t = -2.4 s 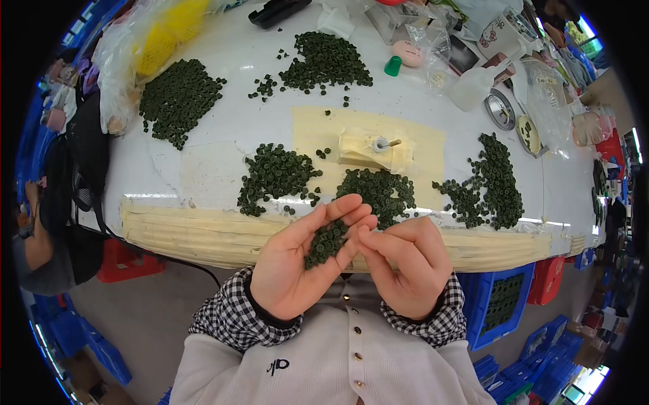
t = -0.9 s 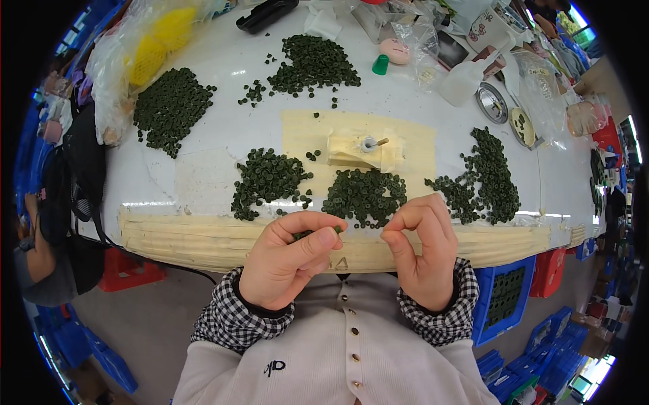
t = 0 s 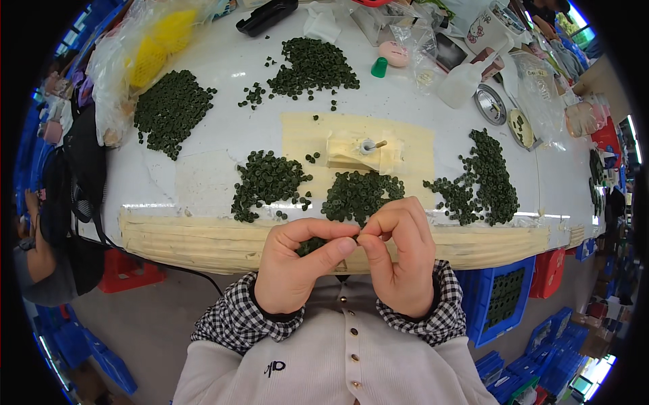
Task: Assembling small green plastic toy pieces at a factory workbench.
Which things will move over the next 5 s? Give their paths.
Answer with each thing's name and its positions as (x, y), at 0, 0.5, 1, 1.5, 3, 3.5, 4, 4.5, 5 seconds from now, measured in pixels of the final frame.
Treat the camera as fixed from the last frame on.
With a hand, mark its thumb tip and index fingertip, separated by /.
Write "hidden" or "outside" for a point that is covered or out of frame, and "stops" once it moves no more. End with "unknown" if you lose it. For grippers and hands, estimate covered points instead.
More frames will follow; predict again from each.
handful of small green plastic pieces: (310, 246) (316, 250) (306, 250) (319, 260) (314, 259) (308, 259) (306, 254) (262, 230) (308, 243)
small green plastic cap: (356, 240) (356, 252) (352, 247) (362, 277) (360, 255) (352, 252) (351, 246) hidden hidden
left hand: (347, 243)/(351, 231) (350, 259)/(353, 249) (349, 256)/(347, 247) (355, 280)/(357, 273) (350, 260)/(355, 253) (342, 257)/(348, 253) (339, 253)/(346, 248) (254, 198)/(273, 199) (296, 203)/(339, 193)
right hand: (357, 236)/(371, 230) (359, 250)/(374, 244) (370, 256)/(369, 245) (368, 278)/(368, 268) (369, 259)/(372, 248) (361, 257)/(364, 248) (360, 251)/(362, 243) (369, 244)/(370, 227) (360, 242)/(364, 231)

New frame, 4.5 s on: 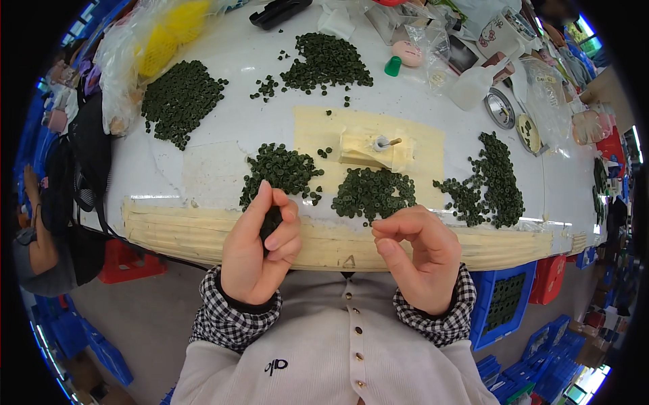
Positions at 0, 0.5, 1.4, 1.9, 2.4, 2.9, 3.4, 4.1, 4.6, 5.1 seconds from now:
handful of small green plastic pieces: (271, 224) (317, 238) (331, 247) (331, 262) (331, 262) (316, 233) (301, 226) (310, 231) (316, 233) (324, 236)
small green plastic cap: hidden hidden hidden (377, 234) (371, 246) (352, 234) (337, 222) (346, 227) (353, 229) (364, 233)
tiny green plastic disc: hidden hidden hidden hidden hidden hidden hidden hidden (403, 214) (385, 232)
left hand: (264, 192)/(283, 193) (306, 198)/(350, 190) (326, 204)/(371, 202) (345, 223)/(371, 217) (349, 231)/(367, 229) (335, 232)/(344, 226) (318, 217)/(336, 213) (330, 225)/(344, 216) (340, 230)/(353, 217) (353, 239)/(361, 223)
right hand: (378, 241)/(381, 224) (369, 239)/(374, 228) (365, 248)/(364, 232) (384, 249)/(385, 238) (383, 257)/(383, 239) (405, 237)/(415, 224) (393, 226)/(398, 218) (402, 223)/(402, 213) (408, 216)/(406, 205) (392, 237)/(382, 228)

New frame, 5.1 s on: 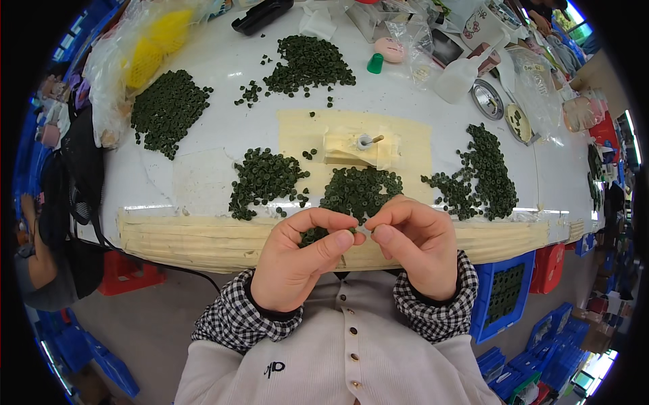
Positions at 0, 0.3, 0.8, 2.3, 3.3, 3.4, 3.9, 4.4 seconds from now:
handful of small green plastic pieces: (312, 237) (313, 238) (315, 244) (314, 244) (316, 249) (317, 250) (316, 251) (265, 234)
small green plastic cap: (352, 232) (354, 234) (359, 243) (360, 241) (359, 241) (360, 243) (360, 245) hidden
left hand: (341, 238)/(349, 223) (344, 241)/(347, 226) (349, 252)/(349, 244) (347, 243)/(354, 240) (347, 246)/(354, 242) (350, 248)/(354, 242) (349, 247)/(354, 244) (260, 199)/(279, 191)
right hand: (381, 235)/(370, 227) (366, 238)/(360, 226) (367, 250)/(371, 235) (368, 244)/(368, 235) (367, 244)/(370, 237) (368, 246)/(370, 237) (367, 248)/(367, 239) (386, 223)/(391, 217)

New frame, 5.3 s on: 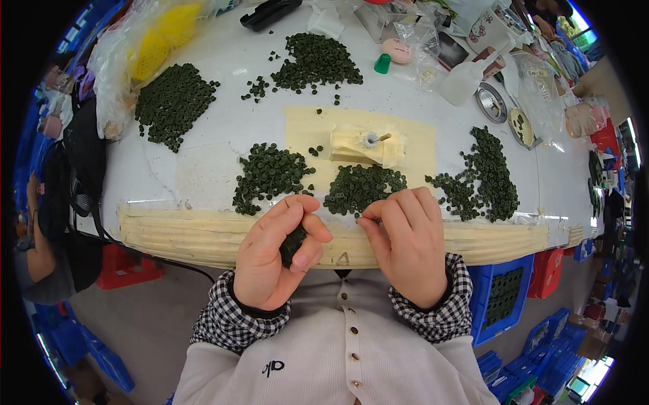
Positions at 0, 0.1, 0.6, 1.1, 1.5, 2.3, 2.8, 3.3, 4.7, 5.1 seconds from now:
handful of small green plastic pieces: (292, 244) (293, 246) (299, 233) (302, 237) (308, 234) (314, 243) (311, 241) (316, 252) (313, 256) (294, 249)
small green plastic cap: hidden hidden hidden hidden (342, 229) (356, 241) (350, 240) (362, 248) (359, 250) (317, 213)
left hand: (291, 208)/(314, 204) (291, 208)/(316, 209) (319, 231)/(336, 224) (323, 225)/(343, 226) (327, 227)/(347, 215) (340, 234)/(360, 234) (336, 233)/(354, 236) (352, 252)/(359, 251) (348, 255)/(351, 251) (299, 212)/(313, 221)
right hand: (369, 222)/(377, 216) (362, 221)/(371, 215) (383, 219)/(389, 211) (388, 224)/(391, 213) (378, 241)/(383, 235) (369, 241)/(374, 232) (363, 250)/(362, 241) (368, 255)/(374, 244) (366, 254)/(370, 245) (373, 243)/(374, 230)

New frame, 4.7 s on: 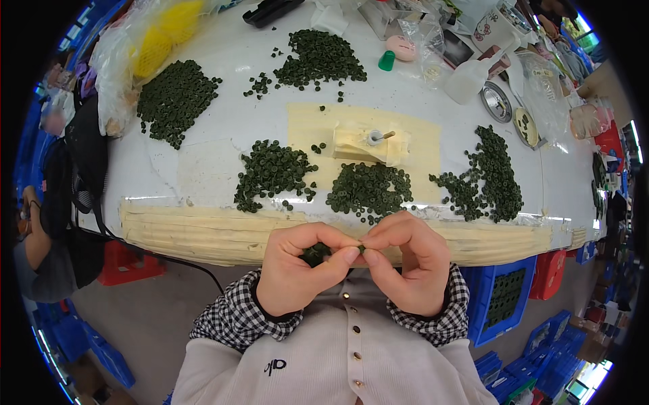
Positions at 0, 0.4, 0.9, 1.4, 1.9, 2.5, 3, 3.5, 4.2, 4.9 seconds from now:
handful of small green plastic pieces: (314, 254) (296, 248) (304, 234) (323, 239) (327, 240) (336, 252) (312, 239) (299, 231) (303, 236) (308, 240)
small green plastic cap: (361, 249) (319, 211) hidden hidden hidden hidden hidden hidden hidden hidden
small green plastic cap: hidden hidden hidden hidden hidden (359, 236) (353, 236) (337, 223) (344, 229) (350, 234)
left hand: (351, 254)/(354, 250) (301, 210)/(316, 219) (289, 197)/(321, 184) (310, 198)/(356, 187) (317, 202)/(357, 197) (338, 216)/(369, 218) (335, 236)/(354, 228) (321, 226)/(339, 215) unknown
right hand: (369, 253)/(373, 244) (376, 242)/(377, 229) (355, 261)/(362, 250) (342, 257)/(342, 245) (342, 261)/(344, 246) (366, 238)/(375, 230) (419, 222)/(427, 219) (398, 227)/(406, 222) (406, 249)/(409, 237) (374, 238)/(381, 232)

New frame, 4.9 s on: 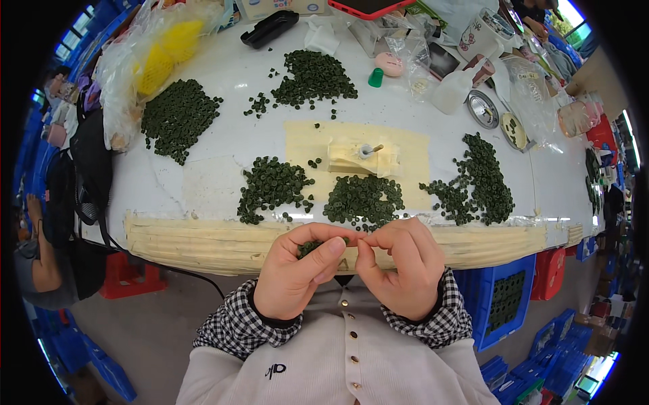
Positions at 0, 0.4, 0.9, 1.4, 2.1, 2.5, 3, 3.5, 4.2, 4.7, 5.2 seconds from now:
handful of small green plastic pieces: (307, 248) (308, 249) (311, 251) (309, 249) (304, 246) (309, 252) (316, 257) (318, 264) (317, 266) (281, 243) (315, 245)
small green plastic cap: (346, 241) (346, 245) (349, 247) (351, 243) (341, 240) (351, 248) (358, 257) (360, 260) (357, 261) hidden hidden
left hand: (334, 242)/(349, 237) (334, 243)/(347, 241) (339, 247)/(352, 242) (338, 244)/(350, 237) (329, 236)/(341, 238) (337, 244)/(351, 243) (346, 257)/(354, 255) (350, 264)/(358, 259) (348, 263)/(355, 257) (271, 212)/(292, 214) (298, 206)/(341, 198)
right hand: (369, 244)/(374, 237) (373, 259)/(364, 247) (370, 256)/(371, 247) (363, 242)/(366, 236) (354, 258)/(350, 244) (360, 254)/(358, 242) (357, 263)/(367, 248) (362, 266)/(372, 254) (364, 263)/(367, 255) (386, 244)/(384, 233) (337, 274)/(339, 263)

